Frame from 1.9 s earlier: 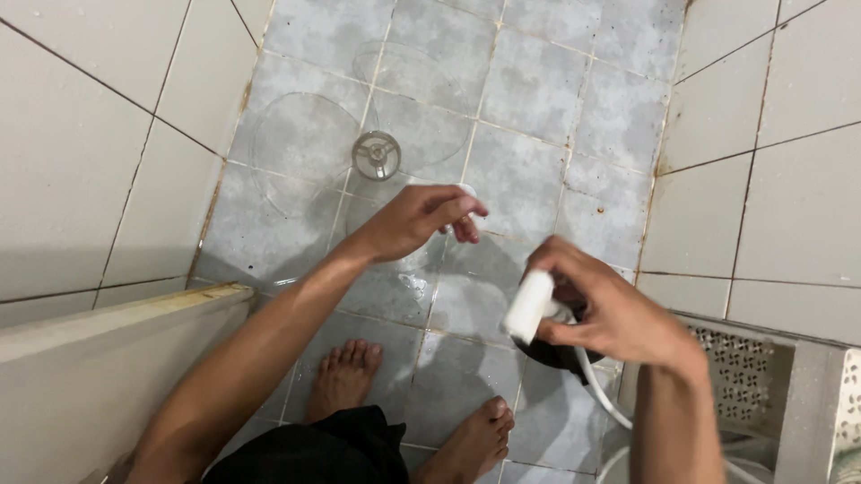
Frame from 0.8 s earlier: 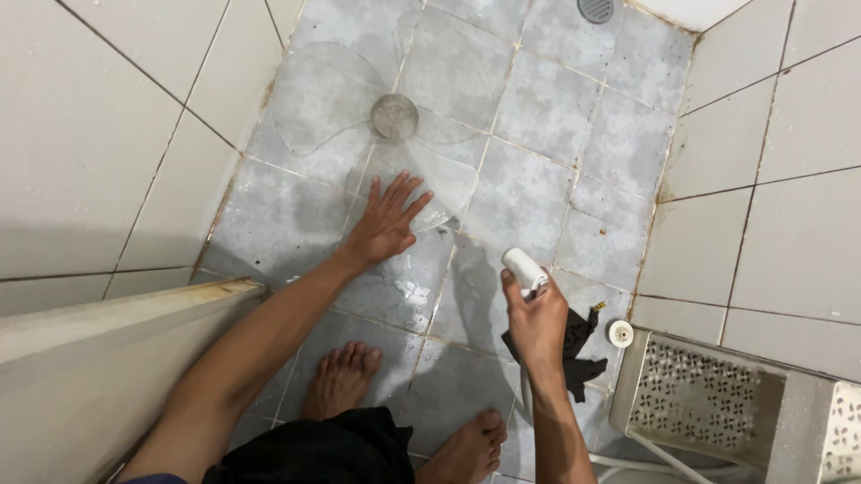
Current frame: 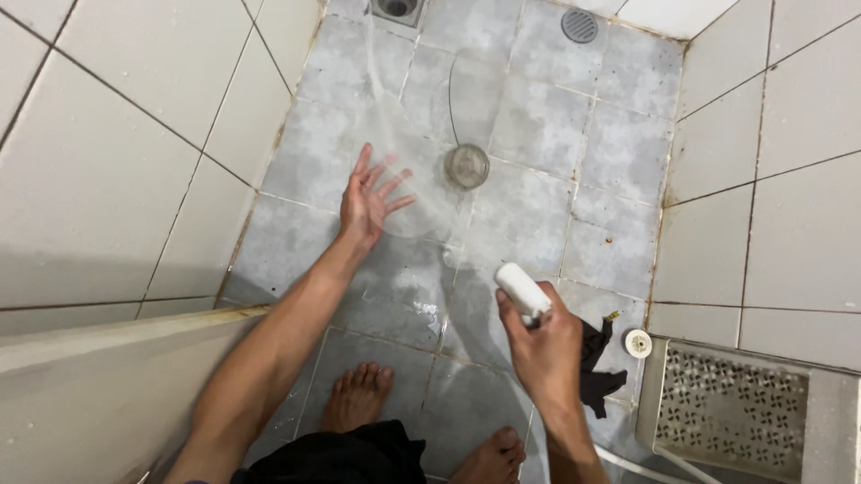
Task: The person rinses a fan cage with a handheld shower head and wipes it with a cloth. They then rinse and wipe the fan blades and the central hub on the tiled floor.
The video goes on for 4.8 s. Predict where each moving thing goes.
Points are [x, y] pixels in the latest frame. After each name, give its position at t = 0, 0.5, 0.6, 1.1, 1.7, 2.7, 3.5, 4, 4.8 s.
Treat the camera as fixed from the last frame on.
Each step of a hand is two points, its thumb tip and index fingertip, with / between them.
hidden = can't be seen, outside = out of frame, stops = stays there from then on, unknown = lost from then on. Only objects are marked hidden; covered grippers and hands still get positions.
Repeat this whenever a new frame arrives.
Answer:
white handheld shower head: [522, 290] [494, 297] [551, 271] [600, 260] [553, 267] [530, 304] [556, 290] [568, 299] [551, 346]
clear plastic fan blades with central hub: [465, 167] [459, 197] [459, 197] [459, 186] [472, 214] [464, 195] [464, 193] [467, 186] [483, 191]
left hand: [367, 169]/[368, 144] [370, 202]/[360, 186] [372, 208]/[352, 185] [438, 194]/[414, 154] [386, 158]/[398, 163] [350, 159]/[372, 153] [368, 179]/[361, 174] [364, 178]/[362, 172] [410, 231]/[401, 208]
right hand: [504, 295]/[513, 290] [490, 304]/[501, 292] [531, 283]/[543, 274] [573, 258]/[586, 263] [533, 268]/[542, 270] [508, 307]/[517, 306] [530, 295]/[541, 293] [548, 307]/[558, 300] [527, 351]/[534, 350]

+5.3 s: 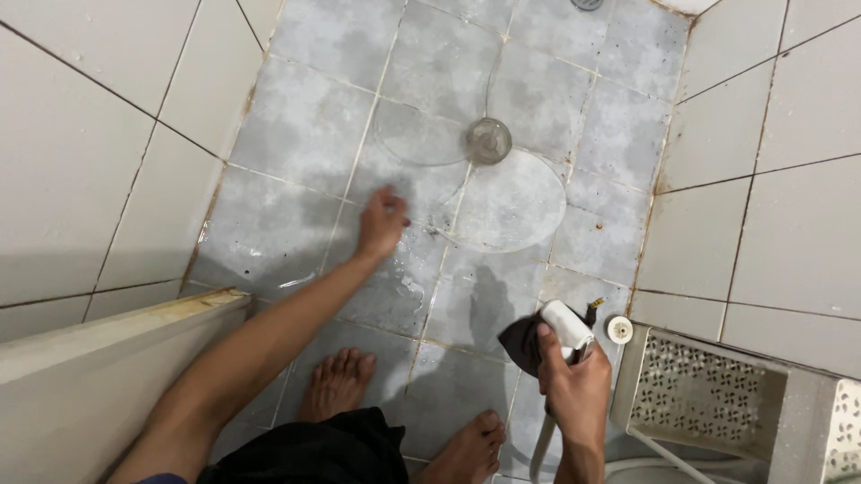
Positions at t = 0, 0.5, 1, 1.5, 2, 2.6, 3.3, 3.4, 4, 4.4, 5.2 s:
white handheld shower head: [566, 325] [548, 327] [530, 316] [530, 317] [527, 317] [522, 320] [517, 321] [524, 319] [516, 319] [568, 320] [554, 314]
clear plastic fan blades with central hub: [488, 141] [482, 131] [476, 128] [476, 130] [474, 131] [472, 134] [469, 133] [468, 134] [468, 138] [454, 152] [418, 143]
left hand: [409, 200]/[391, 183] [429, 203]/[443, 205] [411, 196]/[425, 196] [412, 199]/[427, 194] [409, 196]/[424, 199] [403, 200]/[419, 199] [398, 198]/[412, 197] [398, 198]/[411, 198] [400, 206]/[409, 195] [406, 214]/[404, 201] [422, 179]/[414, 154]
right hand: [546, 326]/[546, 334] [527, 328]/[530, 321] [508, 320]/[511, 323] [508, 319]/[511, 321] [504, 319]/[509, 325] [500, 321]/[504, 326] [497, 320]/[502, 324] [502, 319]/[506, 325] [495, 322]/[500, 324] [543, 317]/[551, 310] [531, 312]/[537, 309]

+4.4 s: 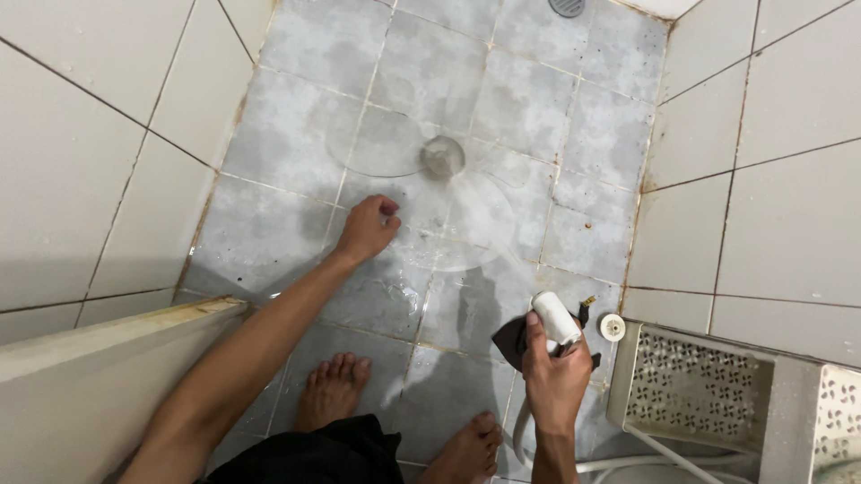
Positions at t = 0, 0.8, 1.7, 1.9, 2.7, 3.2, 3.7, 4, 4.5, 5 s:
white handheld shower head: [557, 319] [543, 313] [547, 298] [588, 296] [603, 304] [561, 312] [513, 310] [500, 314] [507, 309] [499, 308]
clear plastic fan blades with central hub: [441, 157] [405, 149] [403, 177] [402, 179] [396, 218] [397, 222] [410, 254] stops
left hand: [396, 220]/[393, 206] [410, 185]/[402, 160] [416, 205]/[407, 155] [415, 205]/[406, 154] [416, 200]/[396, 184] [412, 179]/[412, 123] [385, 143]/[388, 155] [375, 154]/[378, 134] [376, 152]/[375, 130] [358, 140]/[368, 133]
right hand: [532, 316]/[540, 310] [520, 312]/[526, 308] [528, 298]/[539, 294] [559, 294]/[571, 292] [578, 305]/[577, 301] [539, 314]/[544, 305] [491, 313]/[496, 316] [479, 317]/[483, 316] [483, 311]/[489, 311] [477, 311]/[484, 309]

